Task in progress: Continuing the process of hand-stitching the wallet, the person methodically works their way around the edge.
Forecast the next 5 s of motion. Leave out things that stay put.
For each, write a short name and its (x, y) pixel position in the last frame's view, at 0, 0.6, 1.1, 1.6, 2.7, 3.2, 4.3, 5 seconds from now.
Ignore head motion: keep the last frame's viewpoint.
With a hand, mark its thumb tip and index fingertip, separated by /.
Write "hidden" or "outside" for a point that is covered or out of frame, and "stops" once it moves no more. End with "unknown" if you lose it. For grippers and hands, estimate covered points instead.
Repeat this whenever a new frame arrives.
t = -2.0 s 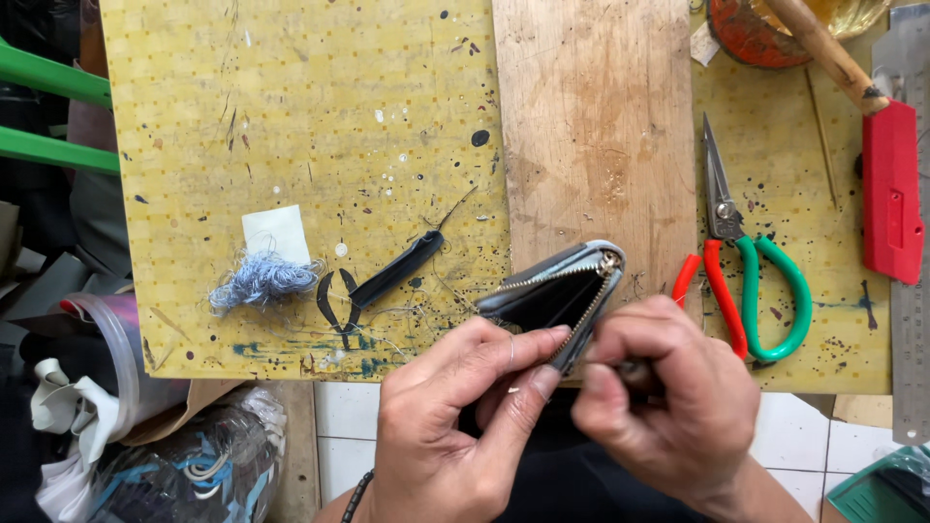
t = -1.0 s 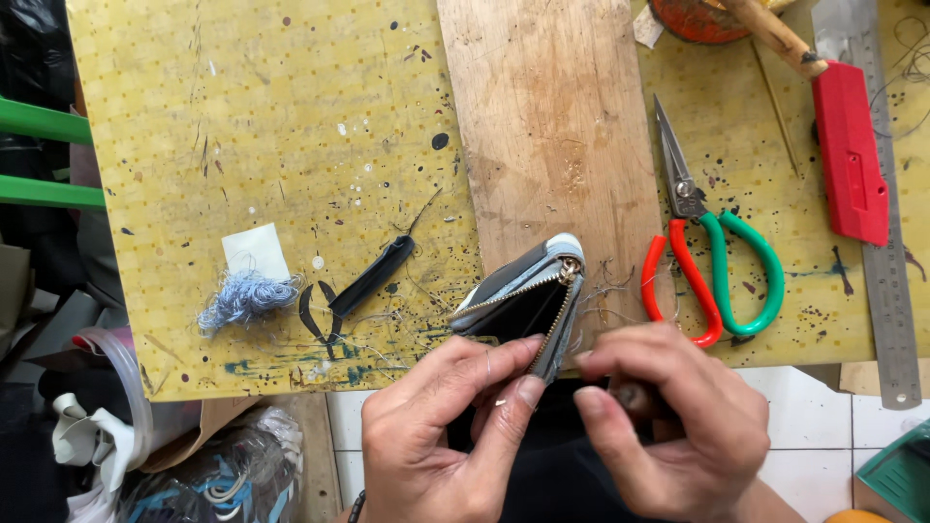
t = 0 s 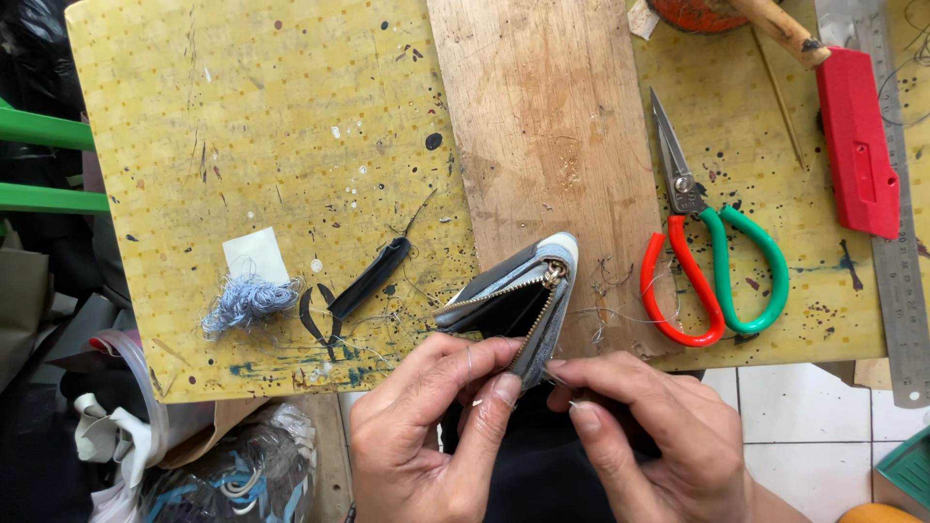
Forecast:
blue denim zip wallet: (519, 302) (536, 300) (534, 297) (549, 317) (540, 306) (549, 304) (511, 290) (517, 294)
needle with grey thread: (603, 309) (621, 315) (588, 343) (547, 376) hidden hidden (601, 309) (606, 311)
left hand: (515, 384)/(522, 353) (551, 395)/(560, 366) (555, 403)/(559, 364) (471, 376)/(495, 361) (527, 385)/(539, 374) (543, 384)/(554, 370) (544, 411)/(514, 347) (503, 381)/(508, 350)
right hand: (582, 419)/(566, 373) (605, 396)/(586, 384) (595, 382)/(600, 388) (602, 390)/(602, 376) (600, 370)/(608, 365) (610, 373)/(617, 374) (595, 396)/(586, 358) (562, 397)/(545, 368)

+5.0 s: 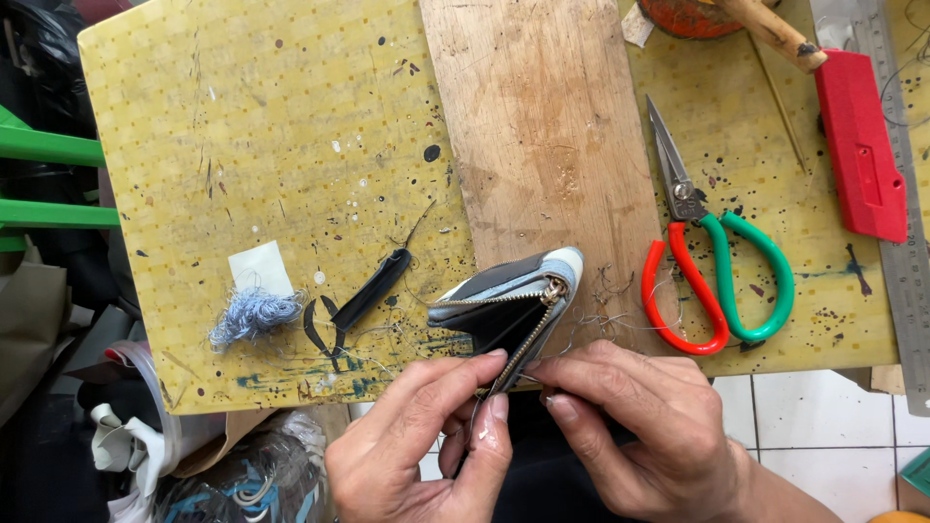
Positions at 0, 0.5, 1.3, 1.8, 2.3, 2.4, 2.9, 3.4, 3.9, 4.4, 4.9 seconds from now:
blue denim zip wallet: (511, 308) (525, 310) (556, 309) (520, 315) (520, 310) (522, 314) (531, 325) (527, 329) (526, 316) (524, 313) (497, 313)
needle with grey thread: (603, 323) (610, 321) (568, 360) (524, 368) (612, 304) (623, 305) (603, 342) (610, 337) (622, 318) (605, 313) (640, 289)
left hand: (499, 396)/(502, 365) (534, 421)/(541, 376) (481, 416)/(461, 368) (508, 411)/(515, 395) (514, 402)/(513, 385) (515, 402)/(517, 387) (535, 414)/(513, 391) (511, 408)/(505, 390) (527, 401)/(521, 375) (518, 388)/(514, 377) (465, 374)/(466, 373)
right hand: (558, 412)/(541, 382) (572, 402)/(568, 400) (617, 360)/(615, 364) (593, 375)/(588, 373) (557, 378)/(561, 376) (554, 377)/(556, 376) (608, 378)/(610, 368) (565, 424)/(591, 385) (611, 452)/(602, 452) (566, 443)/(545, 403) (910, 304)/outside

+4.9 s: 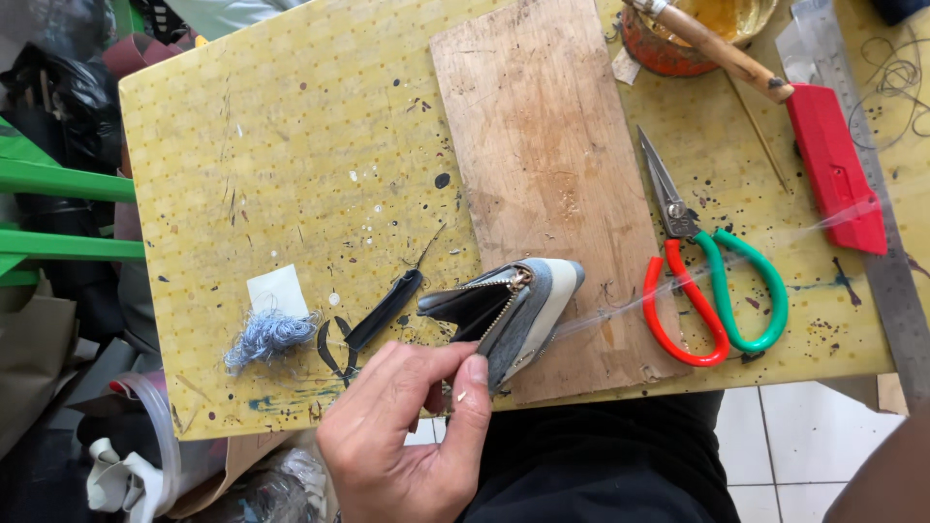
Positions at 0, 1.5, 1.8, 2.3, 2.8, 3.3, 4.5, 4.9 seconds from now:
blue denim zip wallet: (509, 312) (521, 307) (523, 311) (522, 306) (519, 292) (519, 295) (542, 311) (566, 331)
wooden-handled awl: hidden (626, 360) (625, 363) (624, 338) hidden hidden hidden hidden
needle with grey thread: (639, 301) (584, 235) (589, 232) (597, 227) (586, 220) (590, 221) (565, 214) (559, 219)
left hand: (480, 368)/(481, 368) (506, 362)/(505, 344) (490, 364)/(506, 350) (503, 376)/(494, 345) (501, 357)/(492, 333) (513, 366)/(507, 339) (544, 407)/(551, 370) (492, 394)/(488, 392)
right hand: (886, 305)/(926, 275) (552, 354)/(558, 345) (550, 355)/(552, 346) (578, 350)/(576, 305) (552, 399)/(538, 363) (562, 394)/(544, 365) (579, 398)/(569, 390) (609, 408)/(602, 394)

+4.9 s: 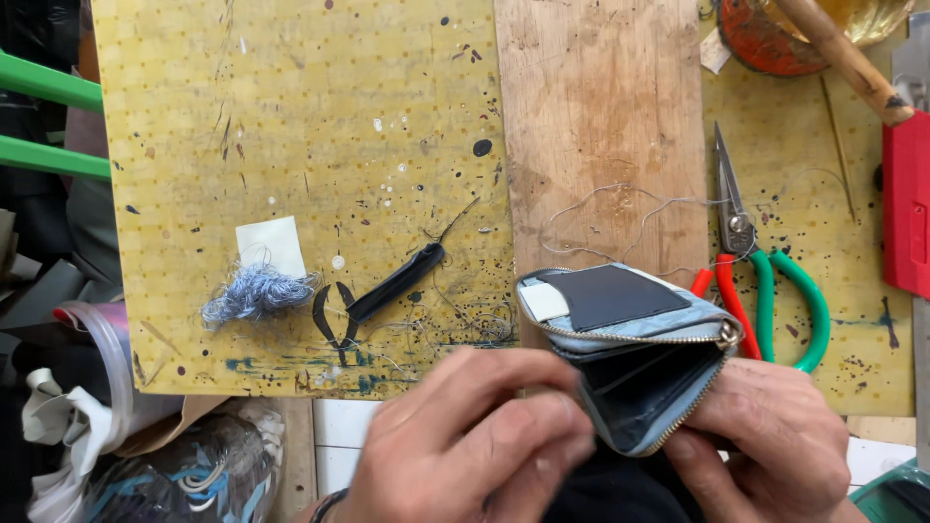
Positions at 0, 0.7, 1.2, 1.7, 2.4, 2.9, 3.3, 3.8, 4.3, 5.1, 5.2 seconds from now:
blue denim zip wallet: (628, 346) (621, 339) (601, 336) (610, 334) (614, 299) (601, 300) (612, 309) (607, 308) (562, 332) (582, 363) (577, 357)
wooden-handled awl: hidden hidden hidden hidden hidden hidden (709, 377) (732, 397) (677, 398) (650, 391) (642, 388)
needle with grey thread: (639, 218) (635, 218) (624, 232) (624, 228) (694, 223) (716, 224) (675, 215) (674, 216) (645, 233) (632, 260) (633, 250)
left hand: (589, 434)/(575, 426) outside (581, 453)/(614, 420) (576, 442)/(616, 426) (617, 403)/(603, 387) (632, 411)/(604, 406) (350, 354)/(375, 373) (567, 397)/(570, 399) (570, 429)/(562, 400) (536, 453)/(529, 426) (529, 454)/(525, 426)
right hand: (676, 441)/(660, 421) (665, 426)/(676, 434) (641, 425)/(637, 412) (660, 394)/(652, 403) (645, 411)/(637, 390) (626, 353)/(641, 339) (662, 361)/(668, 351) (665, 360)/(668, 355) (606, 363)/(610, 365) (596, 353)/(598, 346) (593, 353)/(596, 345)

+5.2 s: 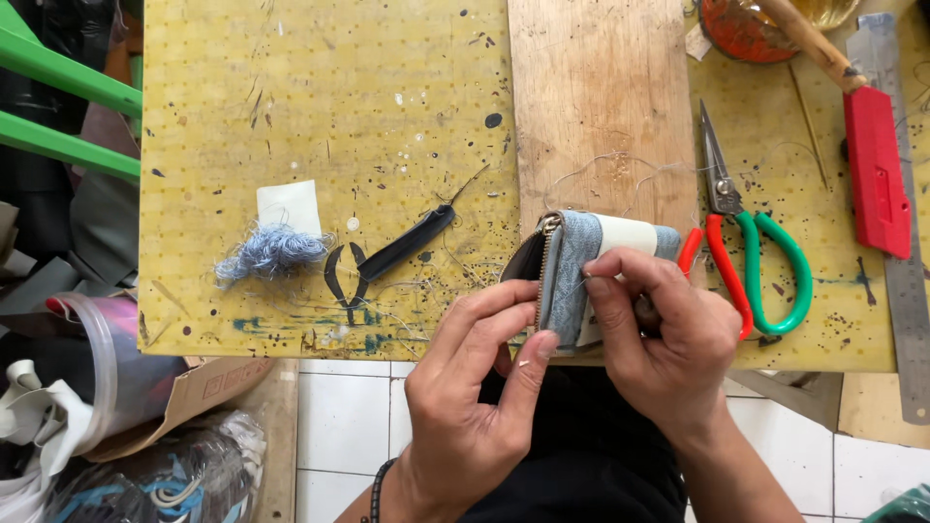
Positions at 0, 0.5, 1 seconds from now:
blue denim zip wallet: (589, 273) (571, 266) (573, 233)
wooden-handled awl: (647, 312) (618, 313) (636, 289)
left hand: (547, 345)/(543, 324) (516, 328)/(528, 293) (533, 320)/(500, 241)
right hand: (601, 283)/(604, 276) (586, 277)/(589, 269) (602, 261)/(602, 255)

